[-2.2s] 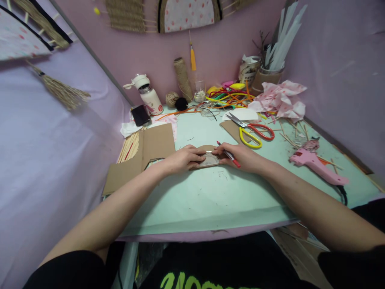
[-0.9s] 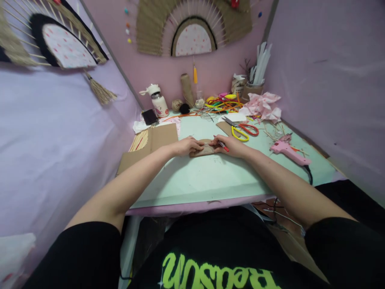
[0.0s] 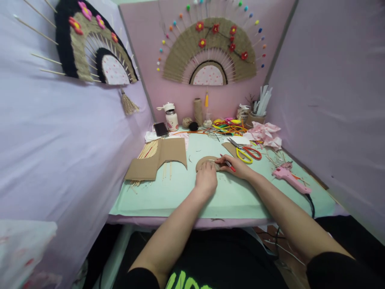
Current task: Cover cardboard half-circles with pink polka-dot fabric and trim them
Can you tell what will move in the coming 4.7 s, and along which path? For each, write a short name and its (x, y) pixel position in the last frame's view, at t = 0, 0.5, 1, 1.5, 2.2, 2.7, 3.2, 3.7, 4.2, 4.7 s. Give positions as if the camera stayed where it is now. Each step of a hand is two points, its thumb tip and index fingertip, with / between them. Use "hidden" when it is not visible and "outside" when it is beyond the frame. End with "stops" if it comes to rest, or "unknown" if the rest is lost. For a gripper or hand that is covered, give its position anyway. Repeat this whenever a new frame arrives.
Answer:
red and silver pen: (229, 164) (250, 160) (230, 169) (226, 171) (234, 166) (232, 166) (232, 167) (232, 166) (229, 169) (226, 172)
left hand: (212, 171)/(214, 163) (211, 173)/(213, 165) (211, 170)/(215, 166) (184, 139)/(191, 124) (206, 167)/(211, 165) (206, 167)/(211, 164) (206, 167)/(211, 164) (206, 167)/(211, 164) (207, 167)/(212, 165) (189, 146)/(192, 138)
right hand: (219, 167)/(220, 163) (240, 153)/(243, 153) (225, 167)/(221, 165) (223, 172)/(220, 172) (226, 166)/(223, 163) (223, 169)/(224, 164) (223, 169)/(224, 165) (224, 167)/(226, 163) (224, 168)/(221, 164) (222, 172)/(218, 170)

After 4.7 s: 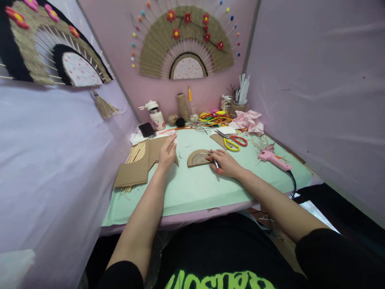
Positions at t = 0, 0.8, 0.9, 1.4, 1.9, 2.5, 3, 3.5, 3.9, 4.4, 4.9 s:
red and silver pen: (217, 164) (221, 154) (225, 152) (217, 169) (213, 169) (213, 168) (214, 168) (214, 168) (216, 164) (211, 147) (212, 150)
left hand: (177, 144)/(179, 135) (197, 159)/(204, 160) stops
right hand: (213, 164)/(209, 163) (214, 153)/(209, 154) (215, 152)/(211, 155) (210, 166)/(204, 166) (208, 166)/(202, 164) (208, 166)/(201, 163) (209, 166)/(202, 163) (209, 166)/(202, 165) (211, 163)/(204, 160) (208, 157)/(207, 152) (208, 159)/(204, 154)

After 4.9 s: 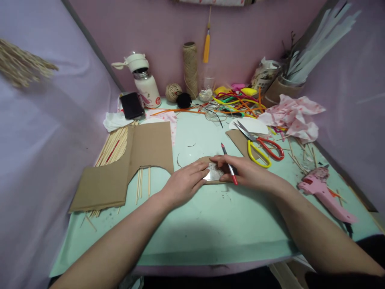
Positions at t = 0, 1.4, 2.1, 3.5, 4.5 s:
red and silver pen: (229, 165) (229, 164) (229, 164) (227, 173) (228, 173)
right hand: (221, 178)/(216, 168) (219, 178)/(212, 162) (221, 176)/(212, 161) (221, 179)/(211, 174) (223, 180)/(212, 175)

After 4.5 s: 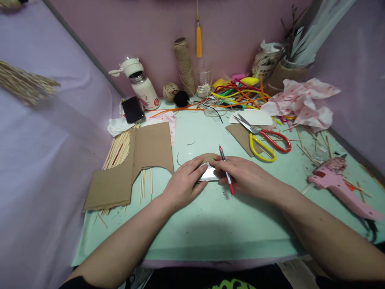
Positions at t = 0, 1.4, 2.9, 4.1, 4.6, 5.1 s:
red and silver pen: (227, 170) (226, 170) (243, 153) (226, 147) stops
left hand: (206, 181)/(210, 166) (206, 181)/(208, 166) (213, 189)/(214, 177) (212, 186)/(212, 175) stops
right hand: (222, 177)/(211, 173) (222, 175)/(210, 169) (231, 148)/(222, 146) (212, 152)/(214, 157) stops

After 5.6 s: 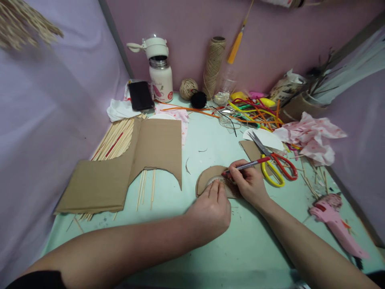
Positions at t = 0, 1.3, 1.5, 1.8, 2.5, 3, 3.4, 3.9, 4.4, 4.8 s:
red and silver pen: (247, 165) (255, 206) (263, 205) (288, 198) (276, 201) (228, 171) (240, 162) (260, 202) (254, 202) (254, 203)
left hand: (226, 203)/(225, 190) (234, 207)/(230, 188) (232, 208)/(230, 188) (230, 208)/(230, 188) (231, 207)/(231, 187) (232, 207)/(231, 184) (233, 207)/(231, 186) (229, 206)/(231, 186) (219, 199)/(224, 185) (219, 199)/(225, 186)
right hand: (232, 166)/(232, 171) (241, 197)/(238, 196) (249, 194)/(252, 194) (272, 182)/(270, 183) (259, 190)/(250, 184) (218, 183)/(216, 181) (228, 165)/(219, 163) (245, 199)/(239, 188) (246, 196)/(236, 185) (246, 196)/(237, 186)

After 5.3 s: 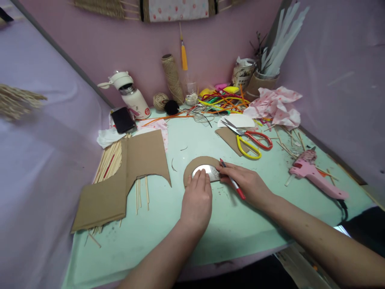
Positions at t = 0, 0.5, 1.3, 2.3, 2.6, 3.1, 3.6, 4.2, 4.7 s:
red and silver pen: (233, 181) (233, 180) (233, 180) (233, 179) (257, 166) (249, 171) (235, 181) (235, 181) (218, 159)
left hand: (203, 186)/(208, 173) (203, 186)/(209, 174) (203, 187)/(207, 174) (204, 187)/(208, 173) (204, 186)/(207, 174) (205, 188)/(208, 174) (213, 191)/(211, 176) (214, 190)/(214, 173) (214, 187)/(212, 172)
right hand: (227, 176)/(215, 169) (228, 176)/(215, 169) (228, 177)/(216, 170) (225, 177)/(217, 171) (240, 162)/(238, 157) (234, 168)/(229, 163) (223, 181)/(217, 174) (223, 181)/(216, 174) (204, 163)/(203, 168)

